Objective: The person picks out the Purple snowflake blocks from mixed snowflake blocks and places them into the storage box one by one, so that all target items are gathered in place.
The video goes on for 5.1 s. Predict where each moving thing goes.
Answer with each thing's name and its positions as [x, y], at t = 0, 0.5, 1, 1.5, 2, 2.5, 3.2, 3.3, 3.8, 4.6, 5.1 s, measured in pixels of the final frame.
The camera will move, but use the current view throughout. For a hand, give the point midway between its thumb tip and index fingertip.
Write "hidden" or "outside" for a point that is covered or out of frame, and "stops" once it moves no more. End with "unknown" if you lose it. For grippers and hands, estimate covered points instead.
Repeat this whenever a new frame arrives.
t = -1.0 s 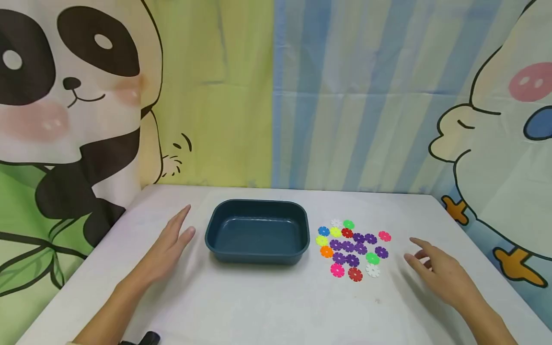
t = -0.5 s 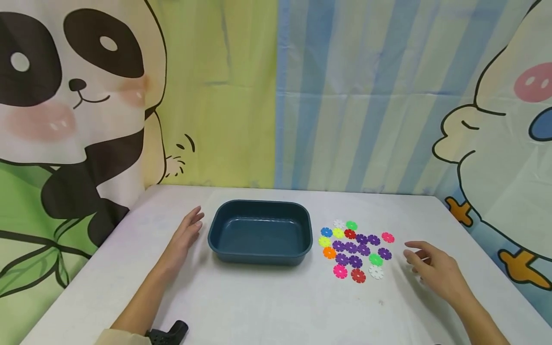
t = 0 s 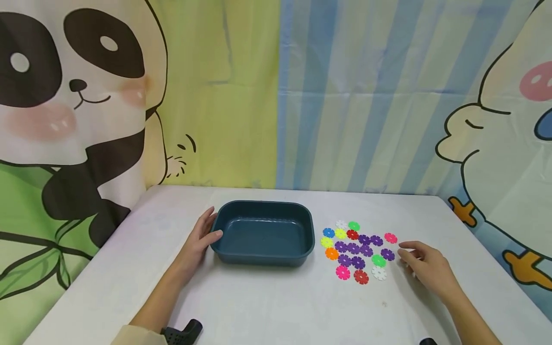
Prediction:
purple snowflake block: [387, 255] [387, 255] [387, 253] [389, 253] [390, 254] [397, 247] [382, 230] [378, 229] [365, 220] [333, 212] [314, 207]
right hand: [399, 249] [392, 254] [389, 255] [391, 255] [393, 255] [399, 246] [386, 229] [383, 228] [368, 218] [337, 210] [317, 205]

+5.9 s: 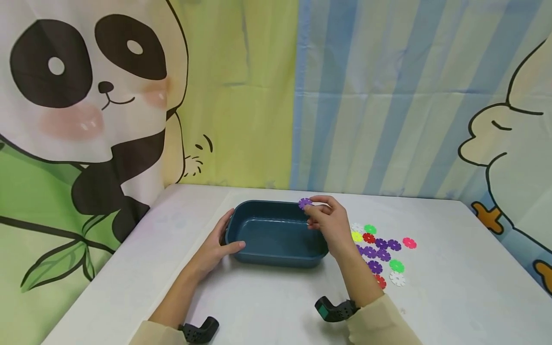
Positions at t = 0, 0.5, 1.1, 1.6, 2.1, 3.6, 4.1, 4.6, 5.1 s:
purple snowflake block: [304, 203] [291, 203] [270, 208] [259, 217] [254, 223] stops
right hand: [305, 203] [291, 203] [269, 210] [258, 217] [253, 223] [253, 224] [265, 218] [281, 218] [295, 216]

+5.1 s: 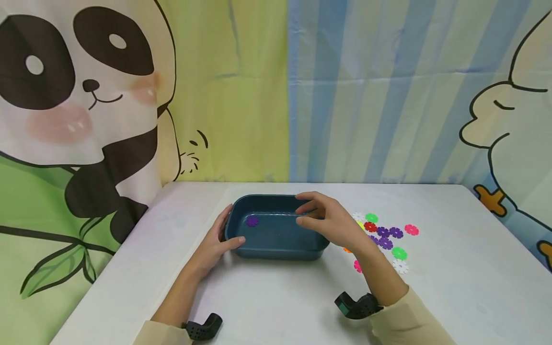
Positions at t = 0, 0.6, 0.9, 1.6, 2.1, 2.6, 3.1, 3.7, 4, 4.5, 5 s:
right hand: [295, 210] [315, 213] [330, 214] [355, 219] [374, 222] [388, 220] [397, 227] [398, 233] stops

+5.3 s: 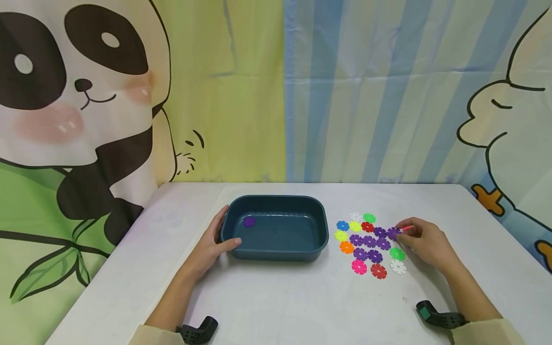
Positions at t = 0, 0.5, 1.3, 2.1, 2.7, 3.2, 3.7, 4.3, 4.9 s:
purple snowflake block: [393, 233] [393, 233] [396, 220] [389, 212] [383, 210] [374, 206] [364, 200] [353, 196] [341, 194]
right hand: [398, 234] [398, 233] [400, 218] [394, 210] [387, 208] [379, 205] [369, 198] [357, 194] [345, 192]

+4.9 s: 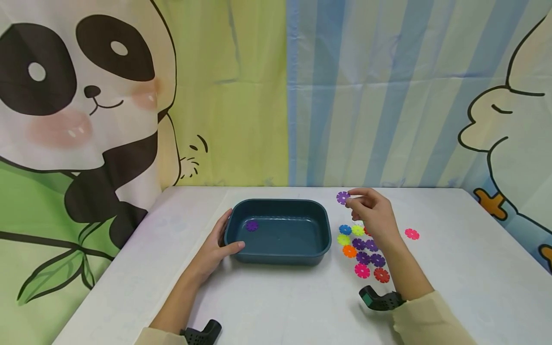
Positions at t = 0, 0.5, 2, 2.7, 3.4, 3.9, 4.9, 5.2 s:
purple snowflake block: [343, 197] [332, 197] [298, 198] [285, 201] [272, 207] [268, 219] [266, 224] [266, 225]
right hand: [347, 195] [335, 195] [300, 197] [286, 199] [272, 205] [267, 217] [264, 225] [265, 226]

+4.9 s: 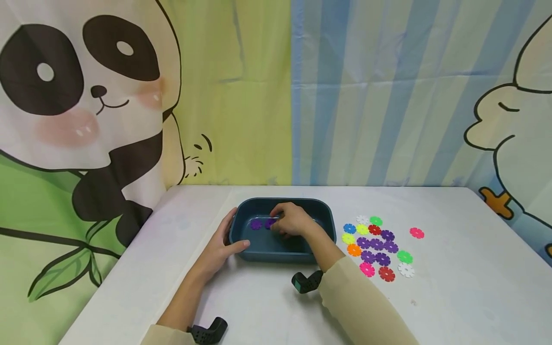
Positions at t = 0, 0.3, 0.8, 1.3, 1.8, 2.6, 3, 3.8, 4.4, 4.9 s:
right hand: [268, 223] [269, 225] [271, 225] [278, 224] [290, 218] [306, 218] [313, 219] [334, 222] [350, 220] [363, 216]

